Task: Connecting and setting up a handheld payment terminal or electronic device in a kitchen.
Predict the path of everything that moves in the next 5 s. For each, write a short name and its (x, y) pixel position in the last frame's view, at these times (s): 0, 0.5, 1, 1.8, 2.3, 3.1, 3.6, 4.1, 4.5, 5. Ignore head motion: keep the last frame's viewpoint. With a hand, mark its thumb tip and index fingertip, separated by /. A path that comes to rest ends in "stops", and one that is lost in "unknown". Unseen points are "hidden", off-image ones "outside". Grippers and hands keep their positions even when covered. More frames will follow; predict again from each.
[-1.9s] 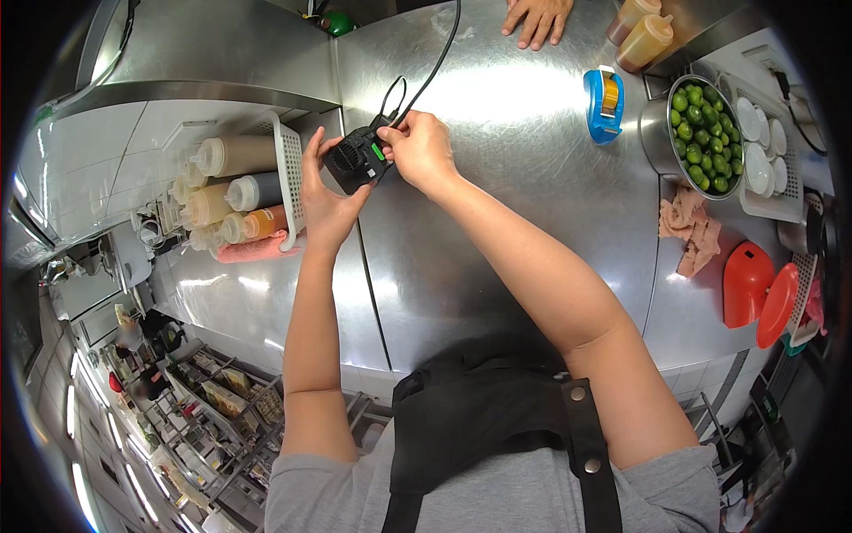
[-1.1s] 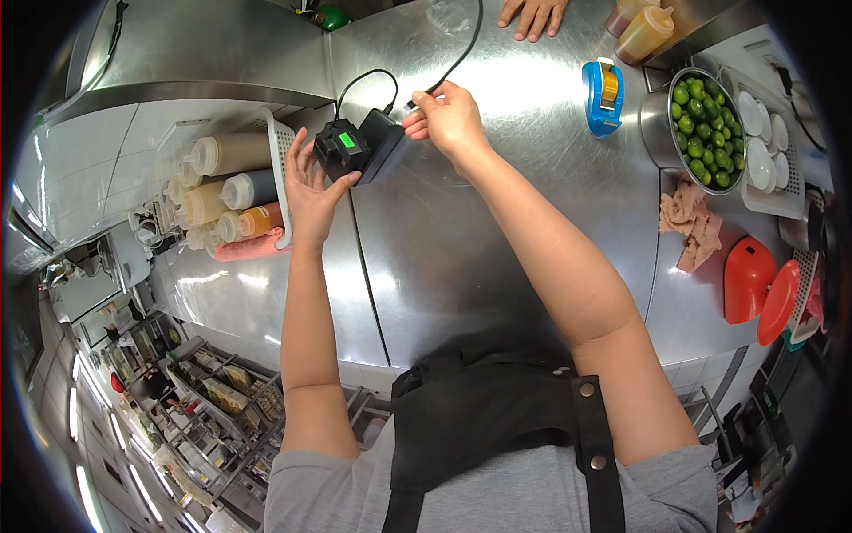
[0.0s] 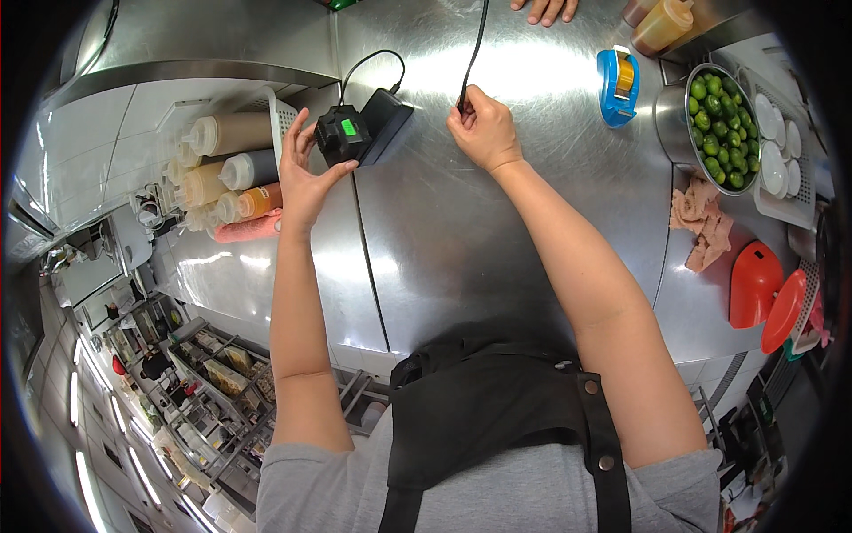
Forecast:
small black device with green sticker: (342, 136) (351, 129) (310, 134) stops
long black cable: (477, 48) (477, 40) (494, 14) (533, 22) (503, 5) outside outside outside (510, 0) outside
left hand: (356, 164)/(311, 111) (380, 145)/(313, 99) (284, 192)/(277, 159) (419, 412)/(448, 403) (417, 431)/(412, 420) (440, 462)/(411, 441) (441, 452)/(410, 439) (436, 453)/(419, 435) (424, 453)/(416, 454) (426, 458)/(420, 451)
right hand: (453, 110)/(465, 112) (456, 109)/(468, 111) (470, 100)/(475, 103) (510, 76)/(510, 81) (498, 62)/(498, 63) (505, 55)/(503, 57) (503, 65)/(501, 65) stops

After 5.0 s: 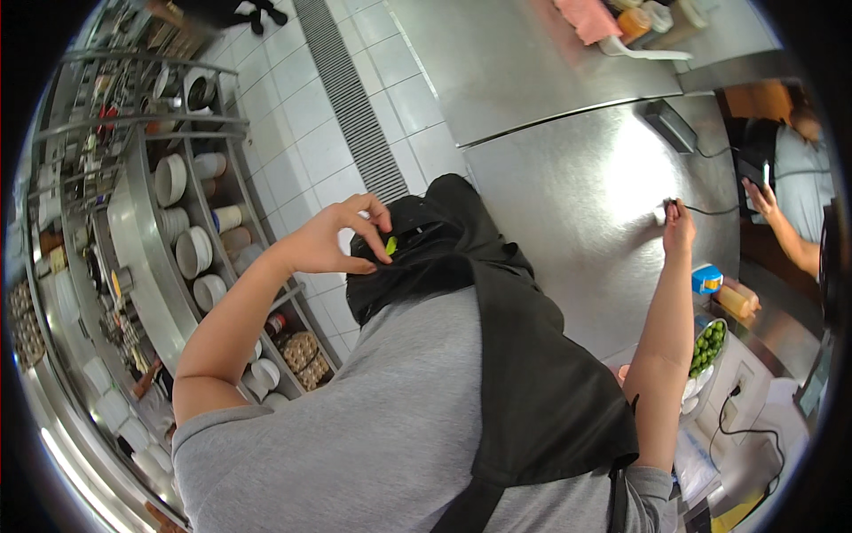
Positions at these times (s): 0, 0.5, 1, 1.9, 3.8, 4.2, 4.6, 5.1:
small black device with green sticker: (755, 175) (755, 175) (755, 175) (755, 175) (710, 150) (690, 132) (682, 126) (694, 129)
long black cable: (722, 212) (739, 212) (734, 240) (720, 233) (719, 231) (726, 205) (720, 195) (728, 196)
left hand: (367, 274)/(384, 260) (357, 254)/(386, 243) (392, 253)/(424, 202) (654, 138)/(668, 115) (651, 121)/(690, 116) (666, 98)/(673, 82) (660, 102)/(659, 91) (668, 98)/(675, 100)
right hand: (677, 201)/(676, 199) (718, 198)/(722, 193) (714, 219)/(713, 213) (667, 209)/(666, 213) (666, 206)/(665, 212) (687, 157)/(685, 158) (685, 147)/(682, 145) (693, 144)/(689, 144)

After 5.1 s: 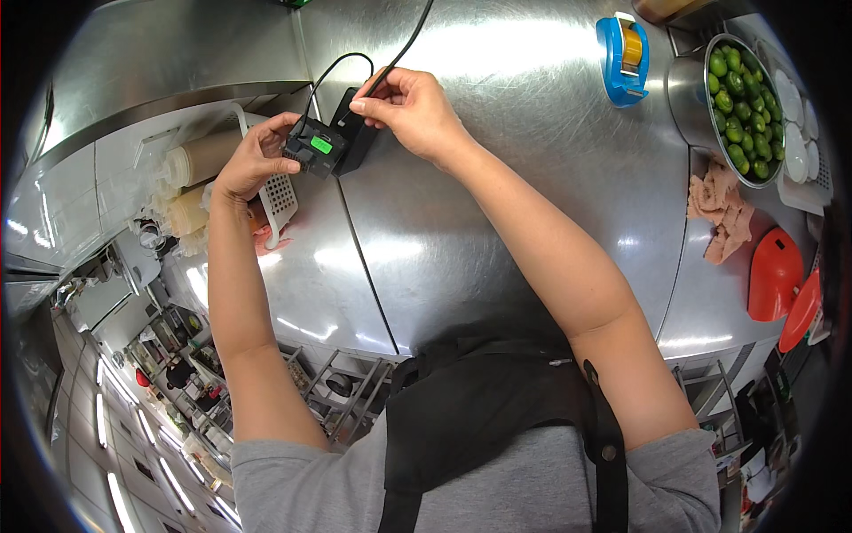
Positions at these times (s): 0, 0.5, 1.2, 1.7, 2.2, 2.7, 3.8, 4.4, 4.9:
small black device with green sticker: (315, 147) (329, 145) (334, 143) (340, 135) (337, 128) (329, 131) stops
long black cable: (411, 39) (384, 40) (386, 32) (396, 24) stops
left hand: (300, 173)/(308, 122) (312, 170)/(319, 125) (319, 158)/(323, 123) (327, 135)/(327, 111) (324, 125)/(328, 113) (322, 287)/(311, 251) (435, 436)/(422, 423) (422, 419)/(418, 417) (419, 416)/(416, 415)
right hand: (354, 104)/(360, 103) (336, 106)/(345, 103) (343, 107)/(350, 105) (427, 97)/(436, 107) (426, 143)/(435, 135) (438, 129)/(440, 116) (464, 438)/(446, 440) (461, 437)/(451, 433) (461, 433)/(453, 429)

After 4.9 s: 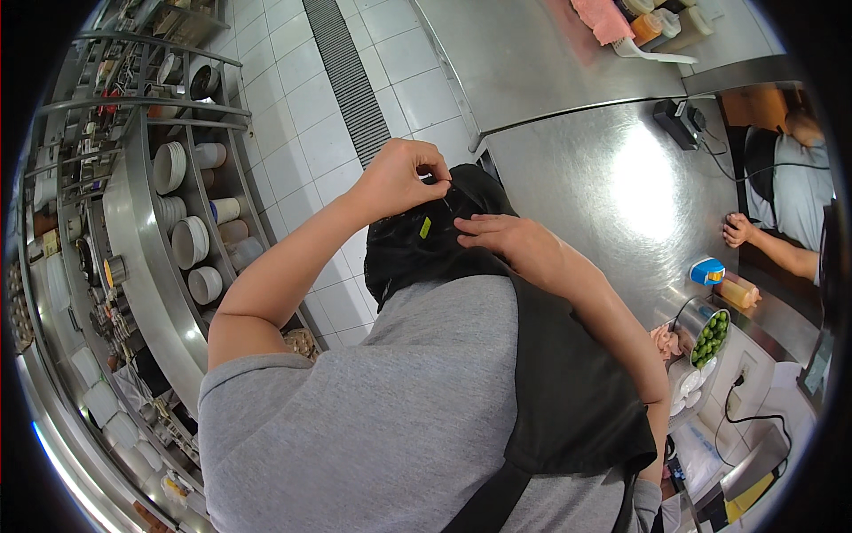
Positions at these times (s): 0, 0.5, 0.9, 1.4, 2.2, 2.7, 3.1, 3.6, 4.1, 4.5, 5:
left hand: (444, 184)/(444, 179) (445, 185)/(445, 179) (432, 182)/(434, 177) (391, 232)/(384, 211) (399, 161)/(402, 154) (412, 176)/(411, 176) (417, 188)/(414, 183) (422, 174)/(422, 171) (420, 187)/(425, 185) (415, 188)/(413, 176) (425, 183)/(421, 176)
right hand: (486, 253)/(467, 239) (486, 253)/(469, 241) (491, 256)/(458, 239) (457, 209)/(461, 196) (432, 158)/(435, 149) (458, 202)/(455, 189) (457, 207)/(453, 195) (461, 184)/(458, 168) (462, 168)/(456, 161) (471, 174)/(462, 162) (490, 201)/(489, 185)

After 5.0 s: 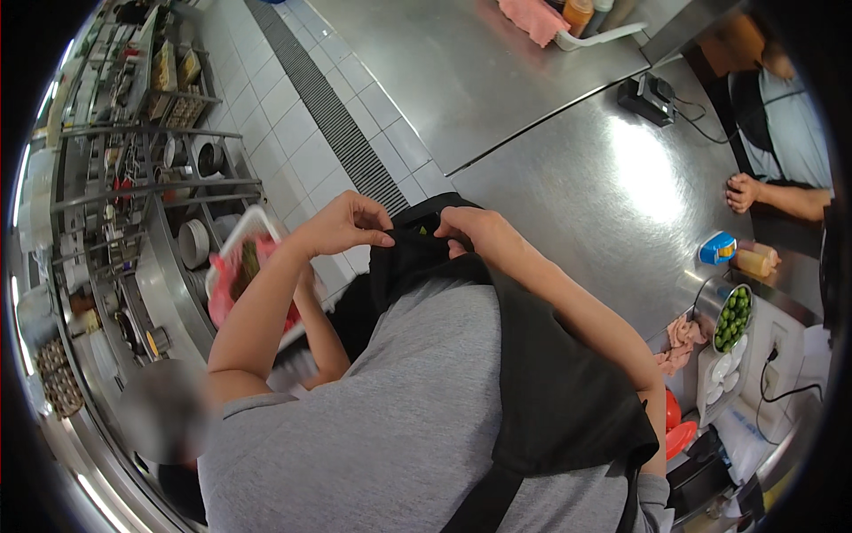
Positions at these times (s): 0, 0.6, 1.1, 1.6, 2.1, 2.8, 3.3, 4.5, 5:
left hand: (391, 245)/(388, 238) (362, 302)/(368, 291) (353, 272)/(350, 281) (368, 233)/(347, 242) (381, 224)/(363, 230) (451, 267)/(460, 259) (465, 274)/(468, 271) (415, 276)/(417, 276) (455, 223)/(463, 231)
right hand: (453, 247)/(448, 234) (435, 251)/(412, 234) (421, 259)/(403, 243) (420, 260)/(406, 244) (519, 251)/(520, 241) (597, 317)/(595, 315) (614, 199)/(639, 162) (617, 303)/(634, 287) (640, 218)/(645, 213)

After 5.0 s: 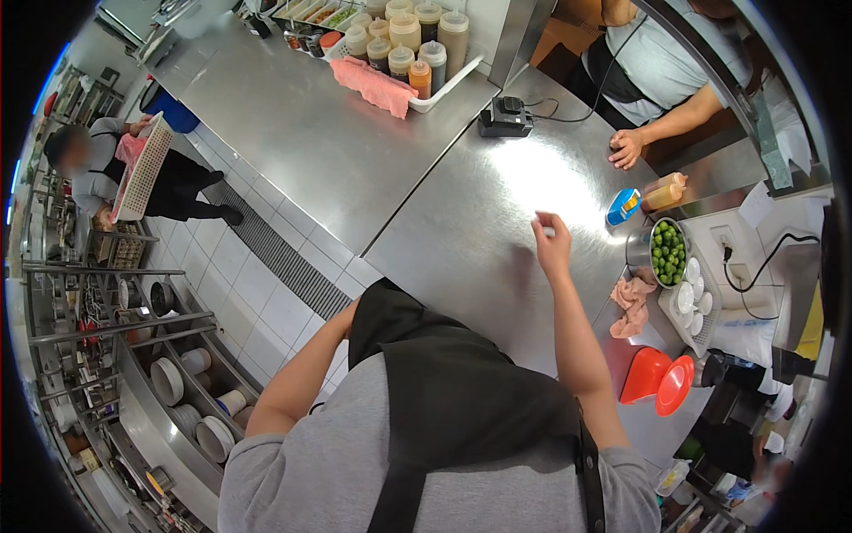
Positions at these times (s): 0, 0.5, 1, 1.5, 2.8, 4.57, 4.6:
small black device with green sticker: (507, 112) (510, 114) (504, 110) (513, 105) (492, 105) (484, 115) (484, 113)
left hand: (381, 297)/(392, 301) (358, 341)/(355, 343) (387, 301)/(381, 308) (377, 312)/(373, 318) (375, 318)/(371, 318) unknown
right hand: (534, 222)/(538, 215) (512, 132)/(506, 93) (523, 125)/(508, 95) (532, 119)/(517, 90) (509, 119)/(495, 89) (505, 128)/(486, 98) (505, 127)/(485, 96)

